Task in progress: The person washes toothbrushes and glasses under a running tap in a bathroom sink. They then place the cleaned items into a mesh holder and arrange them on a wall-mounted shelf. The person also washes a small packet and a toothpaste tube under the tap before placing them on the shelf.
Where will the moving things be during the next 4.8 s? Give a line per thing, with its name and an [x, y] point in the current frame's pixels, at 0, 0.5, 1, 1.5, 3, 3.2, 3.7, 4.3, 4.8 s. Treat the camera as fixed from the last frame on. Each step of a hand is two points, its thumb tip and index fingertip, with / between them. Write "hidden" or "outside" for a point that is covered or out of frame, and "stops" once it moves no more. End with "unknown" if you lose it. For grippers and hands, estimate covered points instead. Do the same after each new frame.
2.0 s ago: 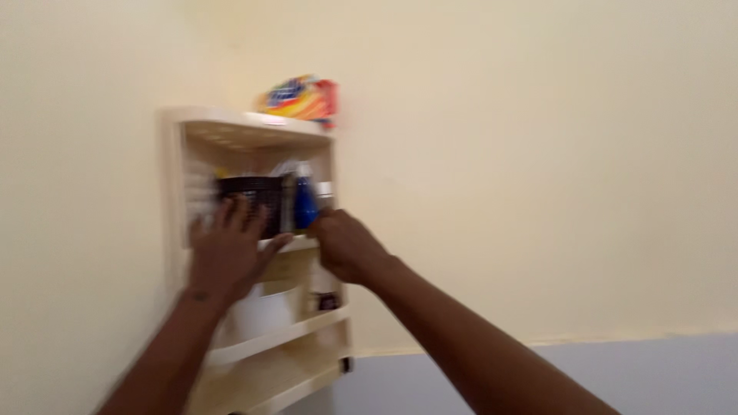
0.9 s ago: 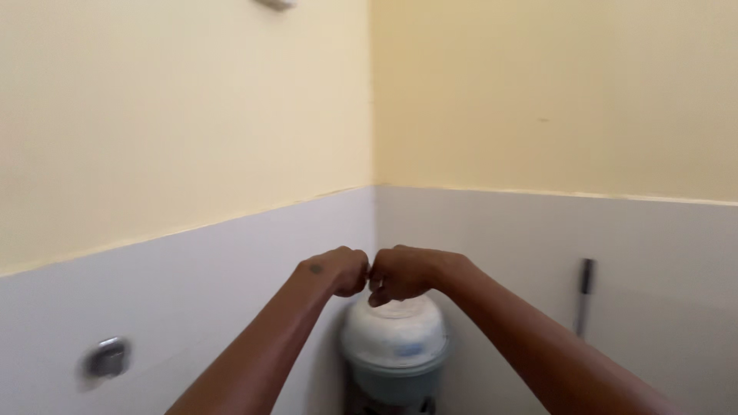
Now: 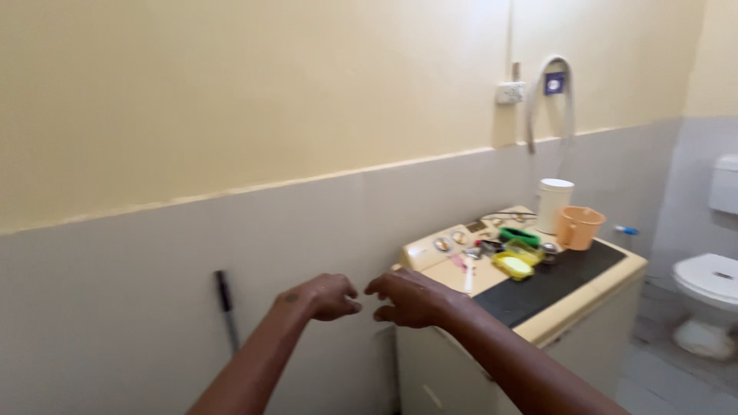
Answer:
bunch of black and silver sachets: [489, 247] [489, 247] [489, 247] [477, 248] [456, 245] [459, 241] [451, 239] [431, 246] [404, 287]
left hand: [357, 311]/[351, 296] [477, 283]/[471, 275] [477, 252]/[469, 248] [474, 253]/[460, 251] [457, 227]/[454, 245] [462, 230]/[460, 245] [456, 234]/[454, 240] [428, 240]/[430, 247] [416, 287]/[400, 290]
right hand: [377, 317]/[368, 291] [527, 261]/[517, 254] [514, 234]/[507, 232] [486, 242]/[487, 242] [457, 233]/[452, 234] [460, 233]/[455, 233] [456, 227]/[450, 231] [435, 235]/[426, 237] [409, 272]/[400, 277]

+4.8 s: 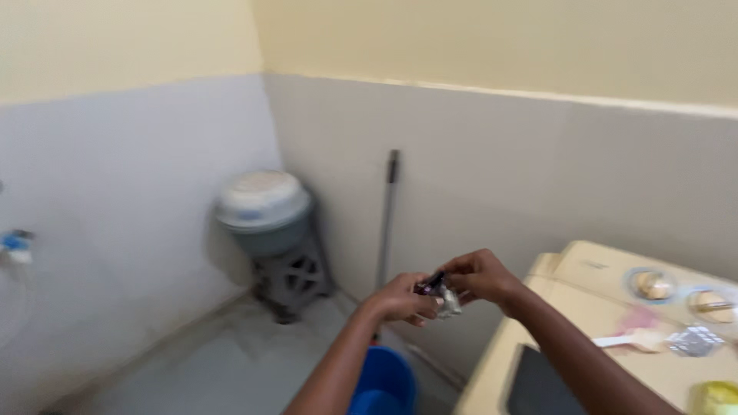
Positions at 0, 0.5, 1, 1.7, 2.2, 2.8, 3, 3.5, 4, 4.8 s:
bunch of black and silver sachets: [438, 293] [168, 313] [17, 298] outside outside hidden hidden hidden outside outside
left hand: [442, 306]/[437, 294] [170, 307]/[167, 306] [5, 346]/outside outside outside outside outside outside outside outside
right hand: [451, 283]/[442, 279] [142, 289]/[147, 310] outside outside outside outside outside outside outside outside

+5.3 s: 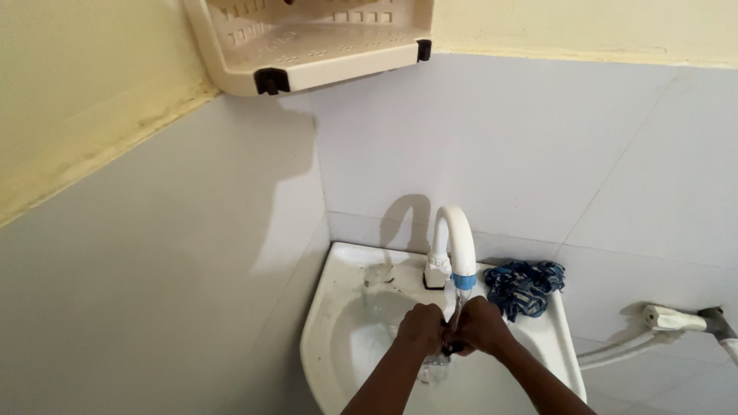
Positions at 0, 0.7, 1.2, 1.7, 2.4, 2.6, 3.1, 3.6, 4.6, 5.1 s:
bunch of black and silver sachets: [446, 348] [463, 342] [449, 327] [435, 313] [434, 331] [433, 327] [451, 327] [440, 324] [443, 317] [450, 308]
left hand: [445, 343]/[437, 333] [461, 327]/[454, 314] [428, 275]/[428, 293] [424, 299]/[427, 302] [422, 296]/[418, 318] [422, 288]/[435, 306] [445, 332]/[436, 303] [443, 295]/[417, 304] [444, 329]/[436, 306] [443, 316]/[432, 314]
right hand: [448, 336]/[456, 335] [461, 341]/[460, 339] [437, 319]/[425, 319] [420, 324]/[417, 302] [434, 309]/[445, 313] [428, 314]/[428, 314] [477, 313]/[471, 291] [441, 335]/[433, 327] [432, 335]/[426, 295] [453, 296]/[454, 281]

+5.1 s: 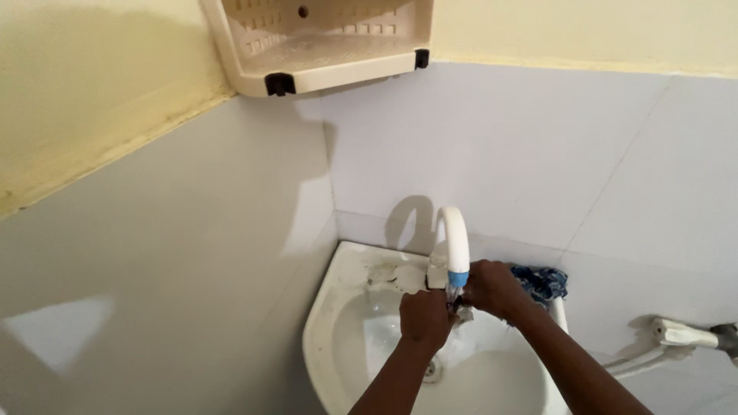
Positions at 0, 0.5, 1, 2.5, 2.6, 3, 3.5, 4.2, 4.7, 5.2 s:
bunch of black and silver sachets: [460, 309] [451, 320] [455, 324] [446, 317] [443, 324] [489, 238] [614, 1] outside outside outside
left hand: [452, 317]/[442, 314] [439, 318]/[438, 312] [449, 324]/[448, 313] [425, 345]/[420, 327] [420, 333]/[425, 326] [424, 266]/[423, 257] [415, 40]/[411, 35] outside outside outside
right hand: [464, 298]/[466, 283] [472, 283]/[462, 276] [455, 252]/[460, 250] [453, 317]/[451, 307] [457, 328]/[451, 320] unknown

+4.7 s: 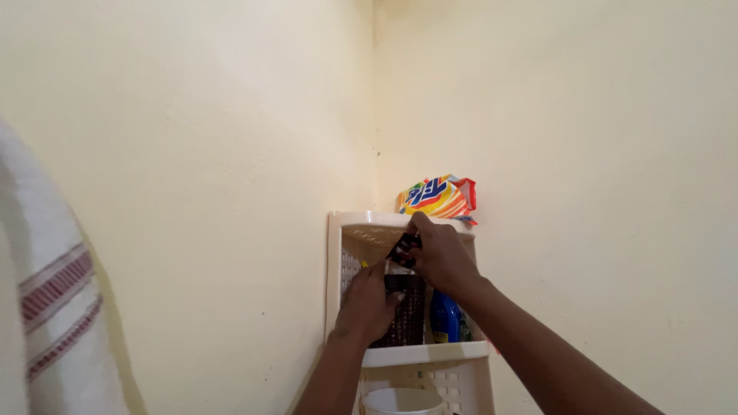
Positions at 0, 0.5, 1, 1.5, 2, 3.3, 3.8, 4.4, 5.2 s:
bunch of black and silver sachets: [405, 249] [404, 258] [425, 302] [395, 353] [357, 386] hidden hidden hidden outside
black Sunsilk shampoo sachet: outside outside outside outside outside outside outside outside [412, 414]
left hand: [399, 296]/[383, 260] [387, 307]/[380, 271] [400, 305]/[397, 298] outside/[352, 405] [329, 405]/[335, 382] outside outside outside [397, 412]/[386, 385]
right hand: [410, 250]/[414, 230] [413, 258]/[421, 242] [434, 303]/[442, 288] [416, 349]/[421, 336] [371, 390]/[375, 374] [345, 409]/[346, 406] [400, 399]/[394, 391] [415, 413]/[416, 409] [429, 391]/[426, 397]

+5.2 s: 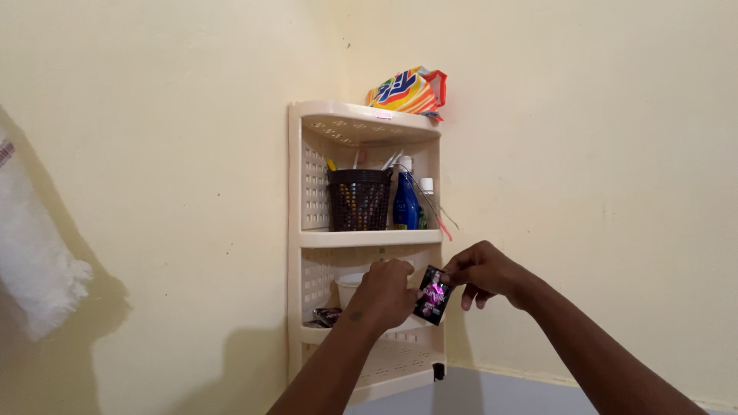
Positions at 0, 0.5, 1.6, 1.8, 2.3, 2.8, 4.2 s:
black Sunsilk shampoo sachet: [432, 295] [314, 293] hidden hidden hidden hidden hidden
left hand: [418, 294]/[408, 272] [352, 255]/[346, 264] [320, 277]/[317, 271] [342, 273]/[333, 282] [459, 330]/[451, 332] outside unknown
right hand: [449, 278]/[446, 283] [392, 269]/[392, 270] [329, 294]/[333, 284] [350, 286]/[344, 280] [474, 325]/[467, 326] outside unknown

